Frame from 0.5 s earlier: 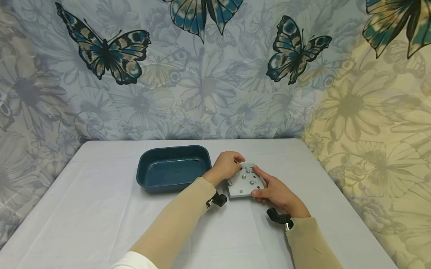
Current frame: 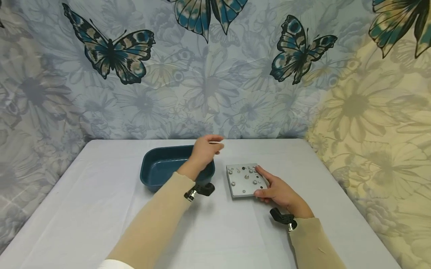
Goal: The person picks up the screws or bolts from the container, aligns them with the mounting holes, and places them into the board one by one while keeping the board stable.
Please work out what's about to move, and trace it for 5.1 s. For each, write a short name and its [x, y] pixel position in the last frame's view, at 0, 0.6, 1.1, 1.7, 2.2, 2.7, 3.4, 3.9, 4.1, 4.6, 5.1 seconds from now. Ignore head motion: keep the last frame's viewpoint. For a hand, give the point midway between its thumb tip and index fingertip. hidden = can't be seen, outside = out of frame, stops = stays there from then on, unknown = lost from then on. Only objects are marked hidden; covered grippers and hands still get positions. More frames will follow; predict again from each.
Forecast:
small silver screw: hidden hidden hidden hidden hidden [201, 154] [220, 155] [243, 160] [247, 163] [255, 165] [255, 166]
left hand: [230, 143] [205, 159] [204, 160] [202, 161] [199, 159] [208, 154] [226, 153] [250, 160] [253, 161] [261, 163] [262, 164]

